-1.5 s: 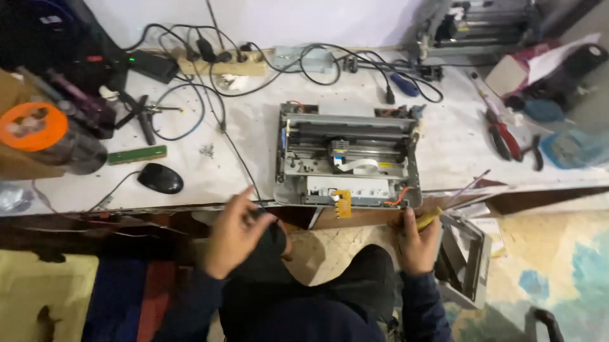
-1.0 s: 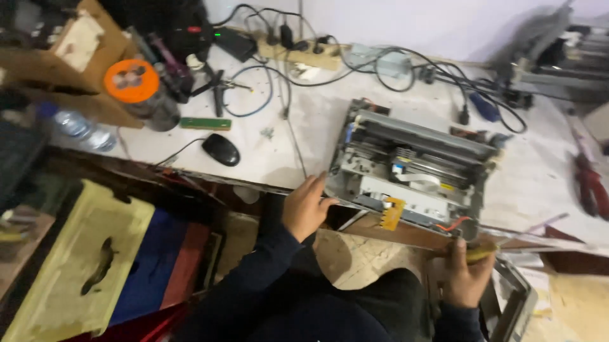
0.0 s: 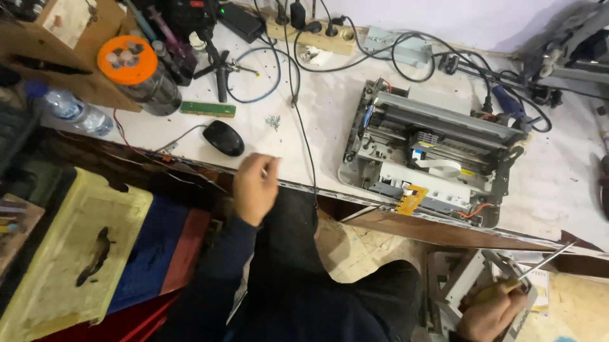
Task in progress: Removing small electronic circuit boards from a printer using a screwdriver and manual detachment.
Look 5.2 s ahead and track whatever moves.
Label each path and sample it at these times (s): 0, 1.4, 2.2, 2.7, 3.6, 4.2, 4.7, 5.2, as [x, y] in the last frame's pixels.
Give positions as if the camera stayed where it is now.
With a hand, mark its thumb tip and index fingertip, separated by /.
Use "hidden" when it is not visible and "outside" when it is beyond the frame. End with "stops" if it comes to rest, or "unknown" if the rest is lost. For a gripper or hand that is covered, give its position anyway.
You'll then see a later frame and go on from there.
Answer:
yellow-handled screwdriver: [523, 276] [554, 203] [554, 203] [554, 203] [554, 203] [554, 203] [541, 201] [577, 209]
yellow circuit board: [411, 200] [419, 205] [449, 189] [439, 189] stops
left hand: [276, 159]/[275, 165] [404, 177]/[416, 162] [408, 173]/[415, 167] [412, 171]/[415, 169] [414, 172]/[414, 173] [411, 174]/[412, 172] [324, 129]/[330, 123] [270, 126]/[279, 121]
right hand: [499, 290]/[501, 281] [398, 219]/[408, 214] [475, 191]/[481, 179] [461, 191]/[471, 186] [472, 193]/[470, 188] [495, 192]/[489, 184] [545, 224]/[559, 216] [579, 232]/[570, 216]

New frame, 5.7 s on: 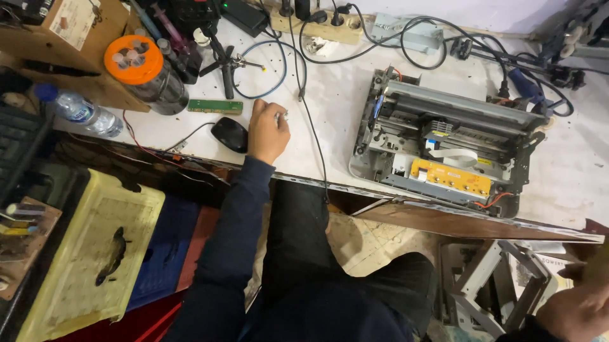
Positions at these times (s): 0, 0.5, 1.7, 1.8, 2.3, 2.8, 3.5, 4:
yellow-handled screwdriver: [601, 261] [604, 253] [455, 285] [456, 288] [461, 278] outside [603, 217] [595, 216]
small metal screw: hidden hidden [381, 233] [382, 233] [380, 222] [517, 168] [479, 182] [477, 185]
left hand: [280, 117]/[284, 113] [281, 110]/[282, 111] [380, 234]/[382, 229] [381, 232]/[384, 231] [396, 239]/[412, 212] [432, 178]/[433, 154] [433, 179]/[434, 164] [431, 179]/[433, 164]
right hand: [585, 274]/[572, 276] [605, 266]/[602, 243] [490, 313]/[500, 312] [486, 319]/[501, 322] [490, 312]/[508, 306] outside outside outside

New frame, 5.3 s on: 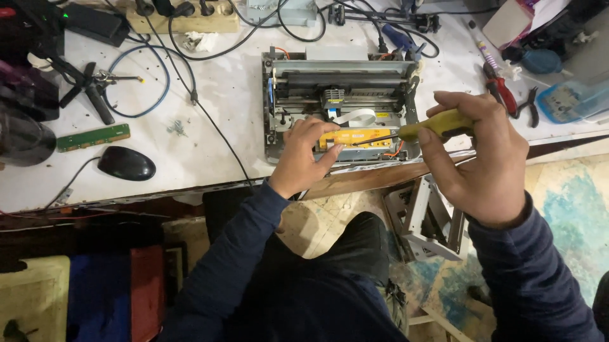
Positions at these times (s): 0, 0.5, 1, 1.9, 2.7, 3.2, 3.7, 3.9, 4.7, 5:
yellow-handled screwdriver: [411, 133] [387, 134] [390, 135] [388, 133] [395, 133] [387, 132] [392, 128] [387, 133] [393, 133] [395, 130]
right hand: [425, 129]/[445, 99] [375, 130]/[399, 114] [396, 116]/[409, 110] [393, 115]/[409, 86] [361, 131]/[407, 97] [391, 113]/[400, 96] [365, 120]/[416, 100] [379, 106]/[414, 96] [364, 127]/[402, 114] [370, 112]/[413, 108]

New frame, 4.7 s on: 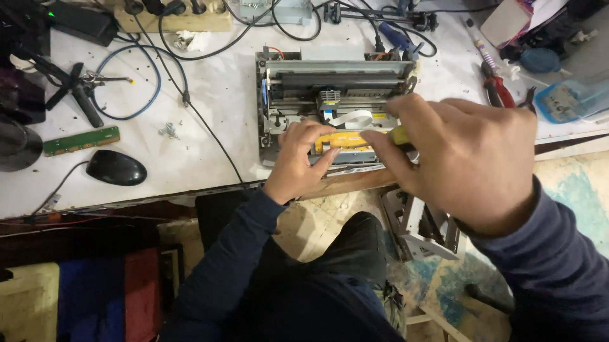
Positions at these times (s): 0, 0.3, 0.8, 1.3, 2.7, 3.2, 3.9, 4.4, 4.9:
yellow-handled screwdriver: [390, 138] [393, 135] [379, 133] [388, 127] [496, 193] [475, 197] [440, 204] [390, 226] [381, 231]
small metal screw: hidden hidden hidden hidden hidden hidden [175, 155] [279, 202] [292, 199]
left hand: [336, 151]/[334, 133] [335, 150]/[334, 132] [337, 151]/[334, 134] [336, 151]/[334, 135] [320, 144]/[320, 126] [160, 142]/[161, 132] [183, 152]/[185, 151] [279, 202]/[281, 199] [287, 201]/[292, 196]
right hand: [361, 131]/[399, 118] [366, 115]/[410, 111] [389, 115]/[397, 96] [363, 107]/[416, 105] [513, 236]/[520, 201] unknown

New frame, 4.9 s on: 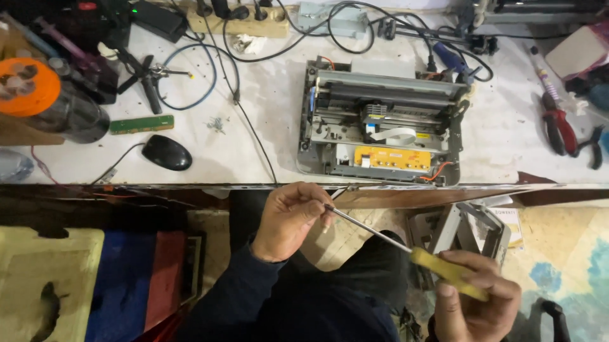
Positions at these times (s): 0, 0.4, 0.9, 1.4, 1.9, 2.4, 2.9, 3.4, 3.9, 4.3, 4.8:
yellow-handled screwdriver: [413, 254] [393, 268] [409, 253] [555, 189] [502, 173] [493, 170] [478, 166] [479, 169] [472, 169] [475, 167] [470, 166]
small metal screw: [327, 207] [321, 214] [324, 212] [455, 158] [435, 171] [430, 169] [430, 170] [422, 169] stops
left hand: [322, 208]/[328, 204] [317, 209]/[321, 210] [334, 226]/[342, 210] [289, 209]/[299, 221] [238, 206]/[225, 210] [255, 205]/[259, 210] [246, 198]/[262, 199] [250, 199]/[261, 198] stops
right hand: [446, 284]/[471, 284] [418, 299]/[430, 305] [444, 278]/[465, 268] [581, 205]/outside [508, 178]/[561, 145] [500, 174]/[542, 140] [469, 165]/[497, 131] [453, 176]/[500, 114] [457, 160]/[498, 115] [450, 163]/[494, 135] [466, 155]/[498, 134]

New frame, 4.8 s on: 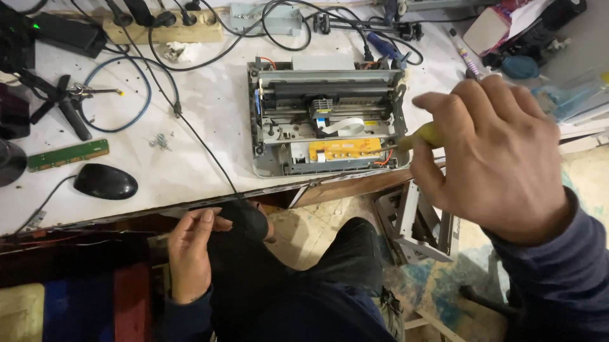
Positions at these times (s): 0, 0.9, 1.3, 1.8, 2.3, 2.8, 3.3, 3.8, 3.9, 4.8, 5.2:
yellow-handled screwdriver: [409, 142] [415, 139] [411, 139] [413, 147] [415, 143] [412, 143] [410, 145] [410, 144] [409, 143] [448, 119] [421, 112]
left hand: [209, 213]/[220, 211] [213, 212]/[224, 210] [214, 213]/[225, 210] [214, 213]/[225, 212] [221, 213]/[231, 212] [225, 214]/[235, 213] [221, 217]/[232, 215] [226, 215]/[237, 214] [224, 215]/[236, 214] [233, 221]/[244, 221] [277, 230]/[279, 231]
right hand: [404, 132]/[427, 109] [412, 125]/[446, 92] [409, 117]/[444, 101] [392, 133]/[439, 114] [412, 131]/[447, 118] [423, 127]/[444, 127] [414, 117]/[447, 132] [420, 123]/[444, 133] [421, 121]/[444, 133] [459, 135]/[463, 132] [424, 129]/[437, 122]

